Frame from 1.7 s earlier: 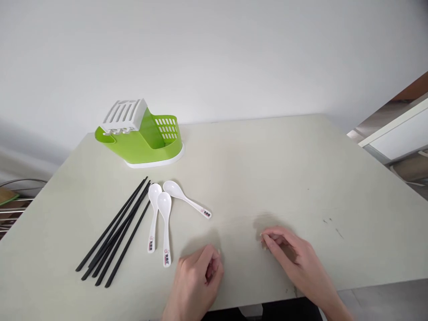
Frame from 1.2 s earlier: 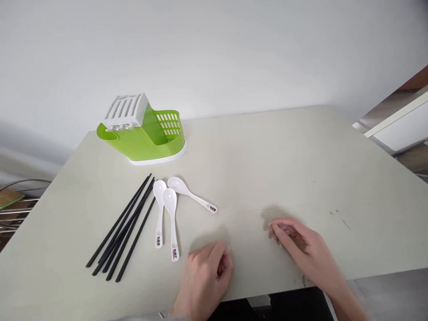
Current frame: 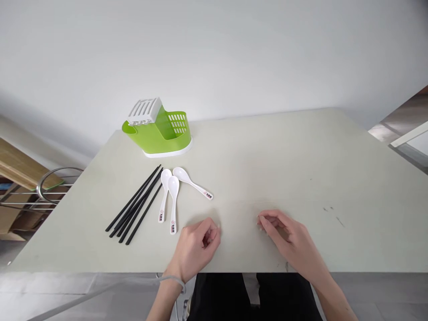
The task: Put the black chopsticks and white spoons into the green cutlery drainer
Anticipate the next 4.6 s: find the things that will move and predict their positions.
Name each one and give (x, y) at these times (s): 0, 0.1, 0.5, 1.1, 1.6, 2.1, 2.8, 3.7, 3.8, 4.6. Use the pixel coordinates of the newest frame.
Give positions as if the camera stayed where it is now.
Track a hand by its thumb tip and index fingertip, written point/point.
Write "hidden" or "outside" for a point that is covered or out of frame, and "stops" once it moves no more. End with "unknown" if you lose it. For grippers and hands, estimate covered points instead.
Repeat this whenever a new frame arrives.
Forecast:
bunch of black chopsticks: (137, 205) (137, 205) (137, 205) (139, 200) (141, 199) (139, 200) (135, 201) (129, 178) (164, 177) (231, 195)
left hand: (214, 232)/(207, 244) (210, 234)/(201, 249) (145, 215)/(137, 216) (146, 212)/(124, 201) (144, 208)/(128, 202) (135, 208)/(126, 195) (129, 209)/(128, 203) (120, 194)/(113, 192) (161, 194)/(158, 192) (227, 206)/(225, 191)

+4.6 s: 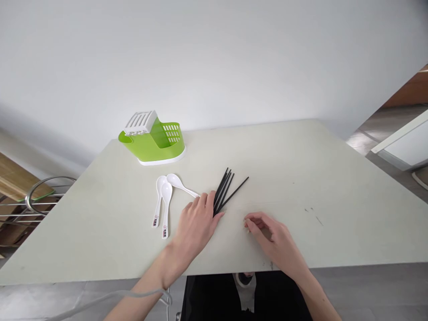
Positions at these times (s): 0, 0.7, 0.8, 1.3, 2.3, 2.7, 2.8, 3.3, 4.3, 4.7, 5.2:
bunch of white spoons: (169, 195) (169, 195) (169, 195) (170, 192) (170, 193) (170, 190) (171, 189) (179, 189) (175, 181) (185, 174) (255, 188)
left hand: (217, 210)/(215, 196) (163, 198)/(147, 189) (162, 199)/(147, 191) (172, 201)/(155, 193) (167, 196)/(156, 192) (173, 188)/(156, 185) (179, 186)/(159, 184) (189, 190)/(166, 182) (168, 195)/(169, 192) (181, 189)/(180, 185) (237, 205)/(244, 199)
right hand: (249, 221)/(244, 225) (248, 221)/(244, 226) (248, 221)/(244, 225) (248, 220)/(244, 225) (248, 221)/(244, 225) (249, 220)/(245, 226) (249, 220)/(245, 226) (249, 221)/(244, 226) (248, 221)/(244, 225) (250, 222)/(245, 225) (301, 204)/(297, 207)

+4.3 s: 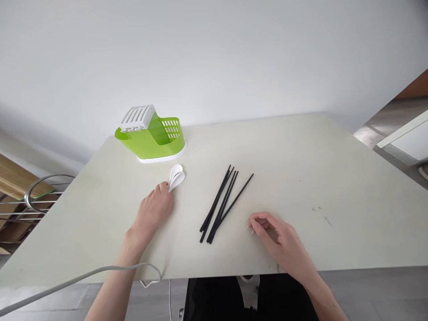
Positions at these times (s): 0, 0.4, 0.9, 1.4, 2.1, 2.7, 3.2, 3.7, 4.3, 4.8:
green cutlery drainer: (152, 138) (152, 138) (152, 138) (152, 138) (152, 138) (156, 137) (208, 136) (242, 136) (238, 137) (238, 137)
bunch of white spoons: (175, 179) (185, 172) (259, 186) (263, 190) (256, 206) stops
left hand: (168, 194)/(169, 191) (182, 188)/(181, 184) (241, 204)/(248, 198) (243, 212)/(255, 192) (221, 168)/(214, 149) (152, 130)/(134, 116) (211, 132)/(202, 113) (226, 131)/(225, 114) (179, 161)/(171, 175) (187, 168)/(178, 179)
right hand: (253, 223)/(248, 226) (255, 223)/(250, 226) (310, 204)/(305, 206) (307, 206)/(301, 207) (307, 207)/(301, 208) (306, 207)/(300, 208) (305, 205)/(299, 207) (306, 206)/(299, 207) (304, 204)/(298, 206) (303, 204)/(297, 206)

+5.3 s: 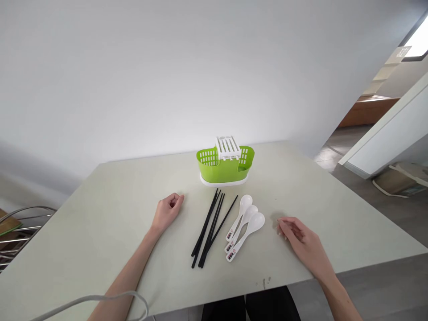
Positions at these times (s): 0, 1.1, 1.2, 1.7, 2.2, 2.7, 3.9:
left hand: (184, 196)/(176, 207) (186, 197)/(179, 207) (186, 197)/(179, 207) (188, 199)/(181, 208) (202, 210)/(195, 219) (206, 220)/(201, 223) (203, 220)/(197, 225)

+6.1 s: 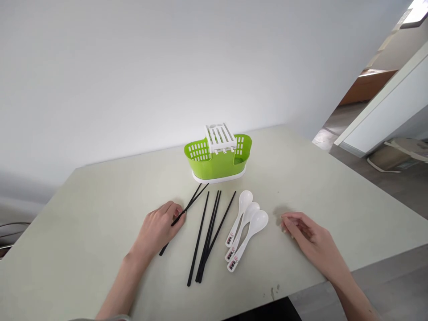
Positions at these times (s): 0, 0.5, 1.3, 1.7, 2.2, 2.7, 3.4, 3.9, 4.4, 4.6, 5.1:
pair of black chopsticks: (179, 217) (163, 210) (191, 218) (210, 245) (212, 259) (214, 264) (221, 257) (239, 243) (236, 233) (234, 229) (221, 147)
left hand: (183, 214)/(179, 217) (164, 209)/(164, 215) (192, 213)/(193, 220) (203, 246)/(207, 249) (204, 263)/(206, 264) (203, 273)/(202, 274) (200, 271)/(208, 278) (203, 263)/(220, 261) (203, 256)/(215, 255) (201, 254)/(214, 251) (185, 216)/(196, 225)
right hand: (286, 219)/(282, 221) (286, 220)/(283, 222) (286, 221)/(284, 222) (255, 234)/(247, 228) (224, 236)/(211, 245) (226, 239)/(216, 248) (235, 237)/(224, 252) (255, 228)/(246, 241) (258, 217)/(260, 230) (256, 213)/(261, 230) (227, 110)/(242, 132)

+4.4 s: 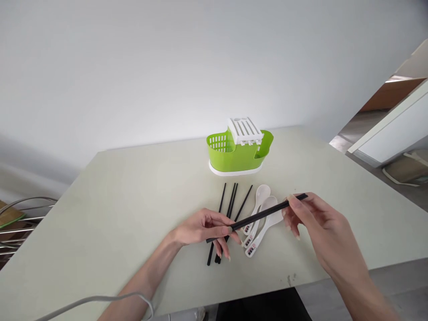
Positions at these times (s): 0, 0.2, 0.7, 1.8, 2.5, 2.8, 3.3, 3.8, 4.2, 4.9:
pair of black chopsticks: (257, 217) (256, 213) (265, 126) (206, 132) stops
left hand: (230, 231)/(238, 233) (228, 229)/(237, 230) (211, 196)/(218, 206) (203, 188)/(209, 191) (203, 188)/(210, 192) (204, 189)/(209, 192) (224, 210)/(224, 207) (224, 215)/(226, 205) stops
right hand: (289, 197)/(287, 212) (288, 194)/(289, 212) (300, 81)/(300, 107) (199, 116)/(208, 117) (199, 117)/(206, 119) (204, 109)/(207, 107) (288, 194)/(285, 190) (292, 217)/(291, 215) stops

